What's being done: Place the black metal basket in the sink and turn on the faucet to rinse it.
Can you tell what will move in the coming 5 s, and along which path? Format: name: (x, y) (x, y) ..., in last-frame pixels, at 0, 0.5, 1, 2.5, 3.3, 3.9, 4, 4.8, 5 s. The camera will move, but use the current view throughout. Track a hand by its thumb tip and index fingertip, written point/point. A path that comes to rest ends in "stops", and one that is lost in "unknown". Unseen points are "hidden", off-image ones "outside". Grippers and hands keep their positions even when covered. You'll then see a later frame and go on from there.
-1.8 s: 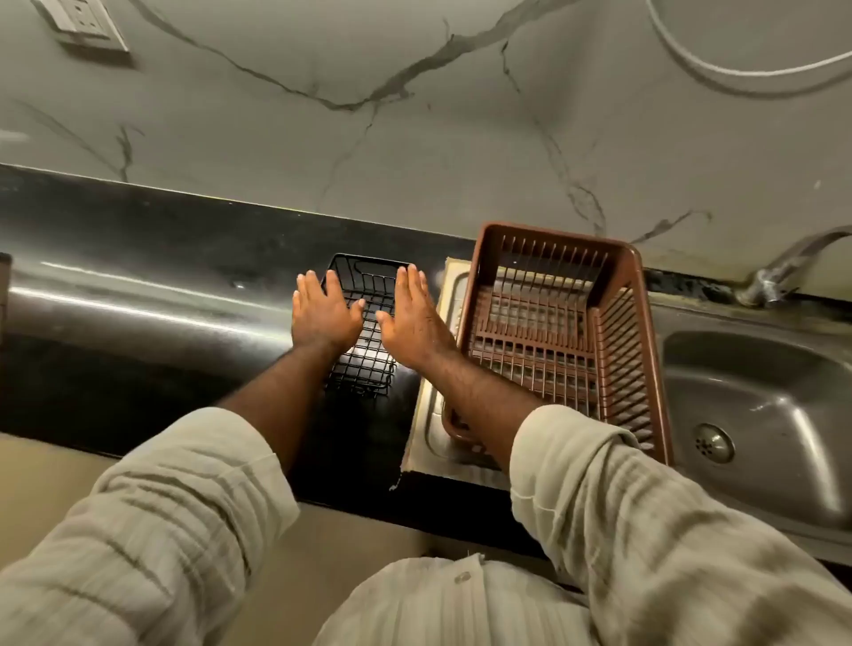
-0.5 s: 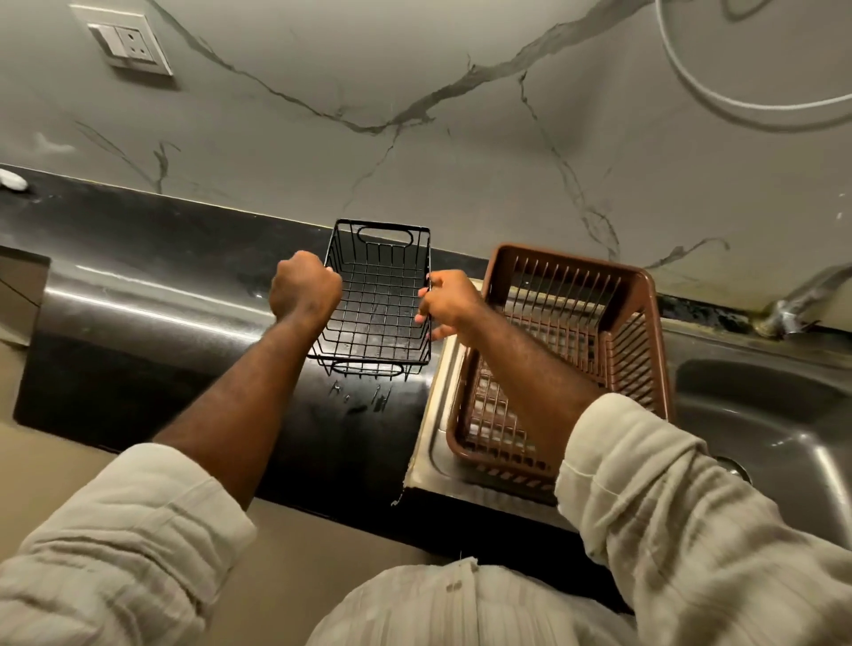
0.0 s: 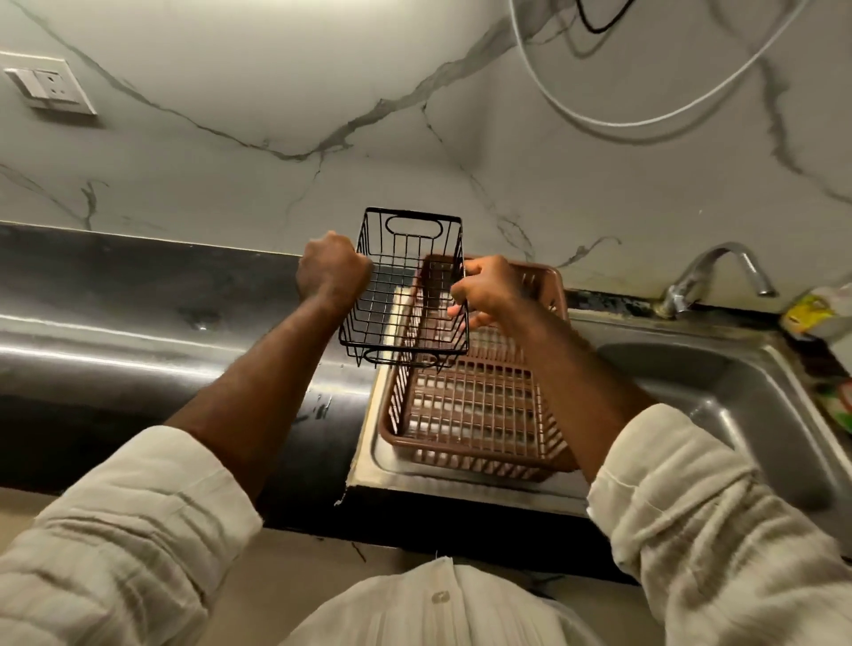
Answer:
black wire basket: (406, 289) (550, 316) (676, 348) (659, 422) (653, 420) (663, 416) stops
left hand: (349, 262)/(353, 272) (492, 286)/(494, 296) (622, 330)/(621, 330) (642, 394)/(623, 398) (622, 413)/(604, 394) (662, 382)/(656, 342) (671, 367)/(663, 325) (663, 365)/(652, 328) (661, 371)/(647, 333)
right hand: (454, 299)/(464, 270) (590, 327)/(580, 314) (710, 356)/(707, 325) (688, 450)/(681, 411) (690, 447)/(684, 410) (693, 338)/(706, 312) (692, 324)/(706, 299) (682, 344)/(668, 302) (678, 347)/(661, 307)

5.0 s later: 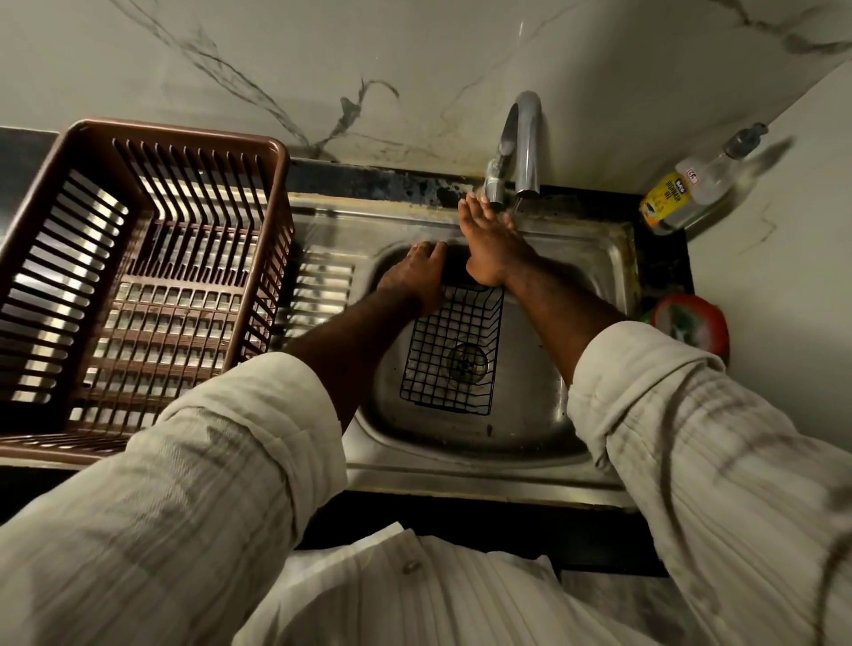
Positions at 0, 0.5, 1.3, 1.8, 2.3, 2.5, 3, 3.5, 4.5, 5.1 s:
black wire basket: (454, 344) (452, 346) (459, 349) (476, 347) (477, 338) (468, 330) (461, 319) (459, 332) (460, 313) (456, 313)
left hand: (442, 294)/(440, 239) (423, 319)/(418, 288) (423, 341)/(411, 338) (442, 287)/(425, 272) (428, 283)/(436, 282) (417, 279)/(425, 277) (407, 267)/(417, 270) (416, 279)/(429, 272) (429, 288)/(433, 237) (417, 286)/(422, 242)
right hand: (478, 258)/(465, 198) (499, 318)/(496, 285) (494, 357)/(488, 345) (516, 354)/(502, 337) (500, 279)/(499, 260) (494, 278)/(479, 255) (479, 235)/(459, 233) (482, 239)/(458, 256) (498, 260)/(494, 247) (478, 243)/(483, 257)

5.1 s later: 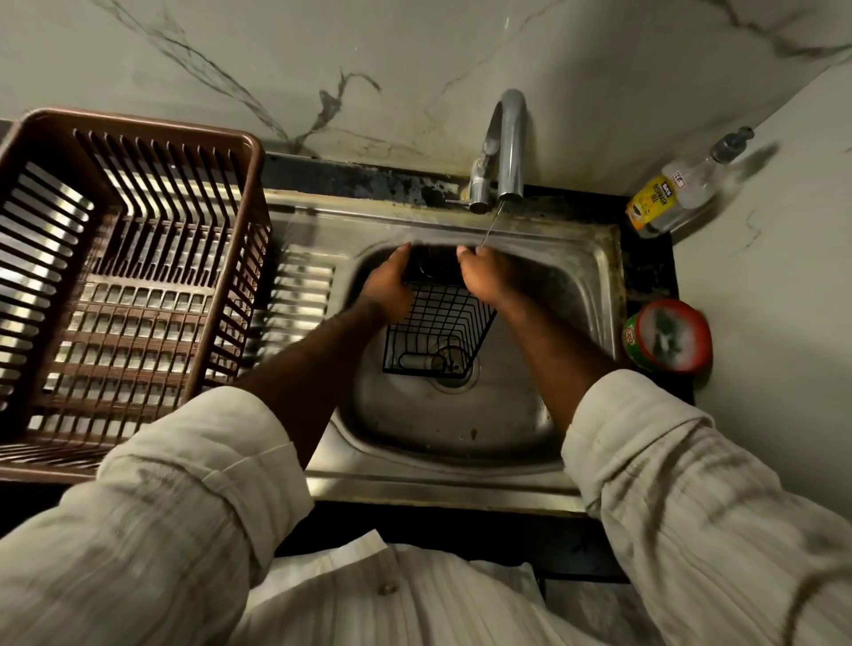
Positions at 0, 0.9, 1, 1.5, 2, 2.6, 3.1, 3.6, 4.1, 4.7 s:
black wire basket: (439, 317) (462, 317) (469, 317) (474, 321) (460, 320) (453, 315) (447, 311) (466, 316) (449, 314) (446, 301)
left hand: (399, 289)/(404, 243) (468, 282)/(458, 240) (487, 280)/(479, 238) (500, 267)/(509, 261) (486, 302)/(491, 249) (443, 268)/(453, 221) (439, 271)/(441, 237) (435, 263)/(433, 262) (428, 271)/(420, 280) (424, 282)/(399, 247)
right hand: (462, 245)/(467, 259) (474, 291)/(480, 243) (480, 284)/(483, 247) (492, 297)/(503, 254) (480, 295)/(495, 246) (479, 290)/(480, 242) (488, 271)/(464, 233) (480, 251)/(461, 219) (491, 213)/(469, 218) (509, 206)/(477, 229)

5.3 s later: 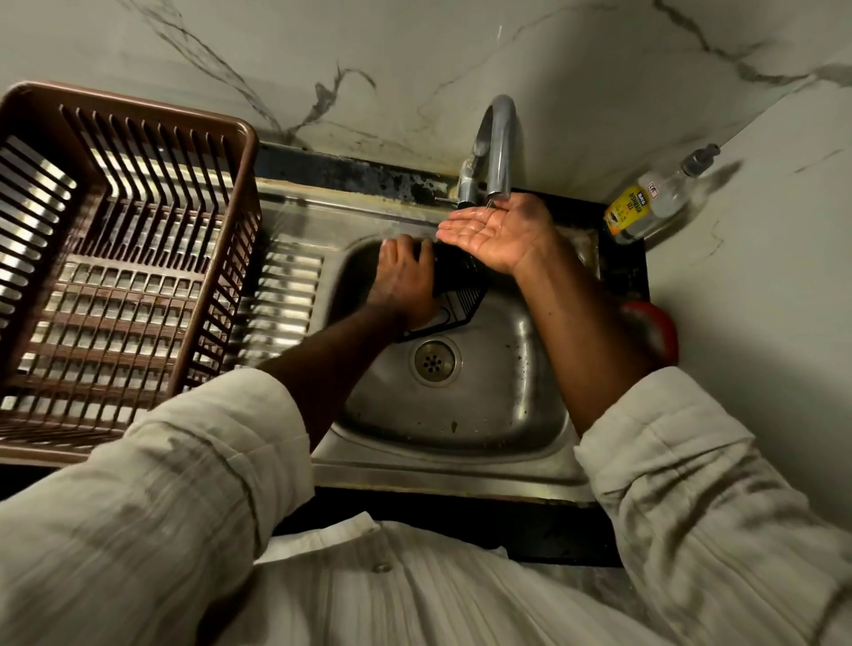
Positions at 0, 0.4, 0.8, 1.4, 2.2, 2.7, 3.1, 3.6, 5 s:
black wire basket: (445, 289) (462, 291) (460, 290) (445, 291) (451, 291) (454, 317) stops
left hand: (438, 303)/(423, 240) (466, 313)/(443, 257) (460, 306)/(431, 237) (451, 311)/(399, 248) (463, 297)/(447, 235) (473, 371)/(467, 294) (470, 383)/(465, 305) (459, 390)/(465, 317) (460, 379)/(467, 314)
right hand: (486, 201)/(448, 224) (489, 205)/(455, 240) (489, 194)/(446, 231) (449, 201)/(428, 248) (497, 194)/(466, 217) (485, 221)/(458, 248) (481, 223)/(459, 254) (456, 247)/(448, 272) (418, 262)/(406, 287)

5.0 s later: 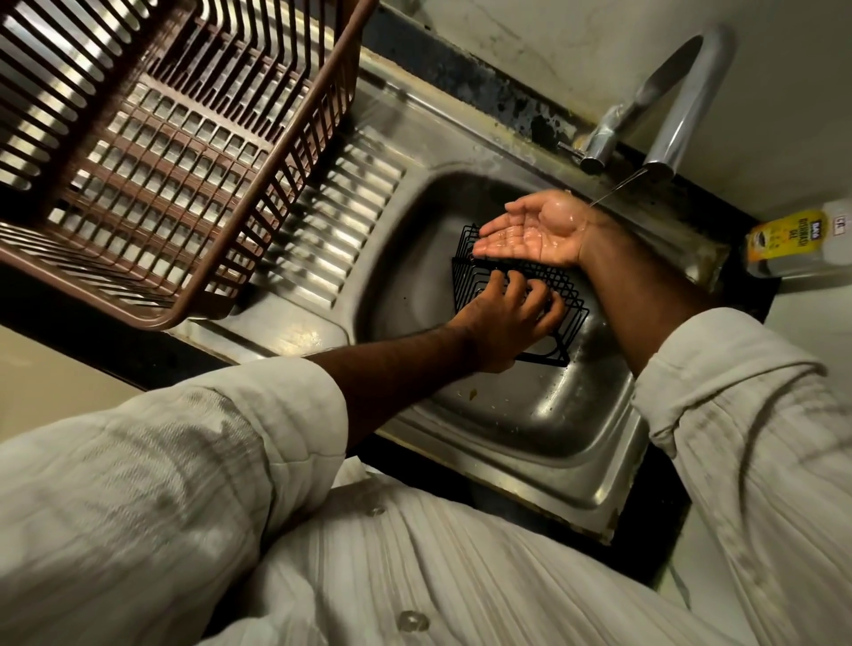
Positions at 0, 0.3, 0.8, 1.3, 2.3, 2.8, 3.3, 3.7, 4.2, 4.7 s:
black wire basket: (516, 293) (518, 292) (517, 293) (519, 304) (518, 312) (511, 280) (508, 254) (513, 249) (503, 255) (506, 256)
left hand: (502, 357)/(538, 292) (501, 359)/(537, 294) (497, 361)/(535, 299) (491, 363)/(531, 314) (523, 196)/(479, 193) (502, 197)/(494, 216) (501, 183)/(484, 220) (498, 190)/(477, 226) (500, 186)/(487, 208) (500, 193)/(496, 200)
right hand: (507, 212)/(483, 237) (528, 209)/(510, 225) (525, 218)/(515, 227) (526, 236)/(541, 248) (548, 245)/(544, 232) (555, 260)/(541, 195) (549, 261)/(537, 184) (574, 215)/(566, 163) (566, 180)/(519, 206) (579, 168)/(536, 193)

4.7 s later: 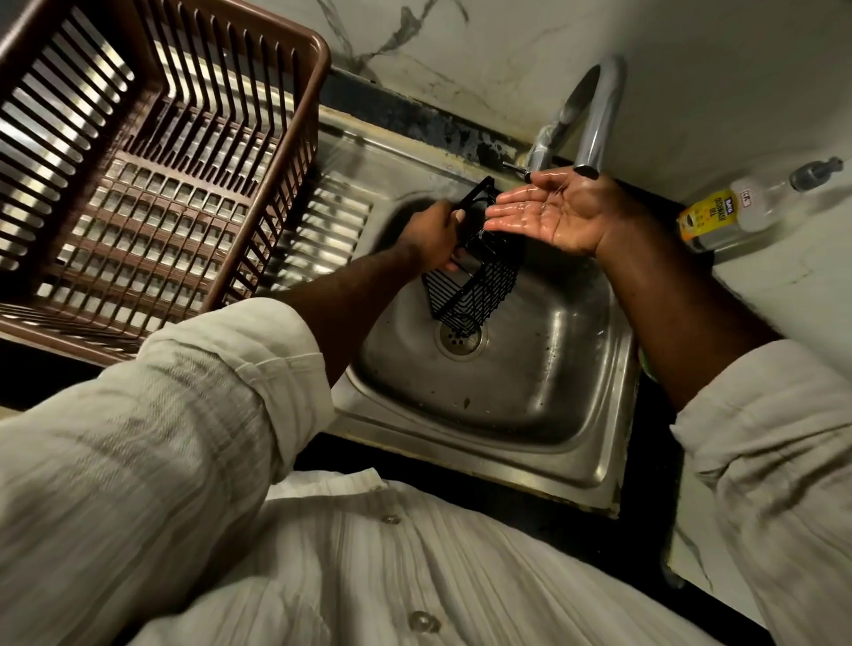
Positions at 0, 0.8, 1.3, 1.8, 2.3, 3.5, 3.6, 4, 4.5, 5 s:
black wire basket: (475, 266) (481, 269) (480, 277) (478, 281) (487, 271) (480, 264) (478, 265) (473, 270) (487, 290) (465, 271)
left hand: (460, 212)/(458, 219) (474, 250)/(492, 194) (497, 245)/(509, 212) (507, 257)/(490, 193) (502, 239)/(495, 196) (510, 259)/(472, 195) (503, 265)/(473, 198) (493, 260)/(440, 206) (476, 264)/(458, 282) (461, 240)/(459, 280)
right hand: (523, 181)/(491, 206) (520, 156)/(488, 173) (513, 195)/(481, 227) (511, 217)/(487, 252) (564, 166)/(519, 189) (540, 178)/(542, 186) (533, 179)/(548, 190) (512, 193)/(499, 207) (509, 248)/(503, 242) (483, 246)/(481, 230)

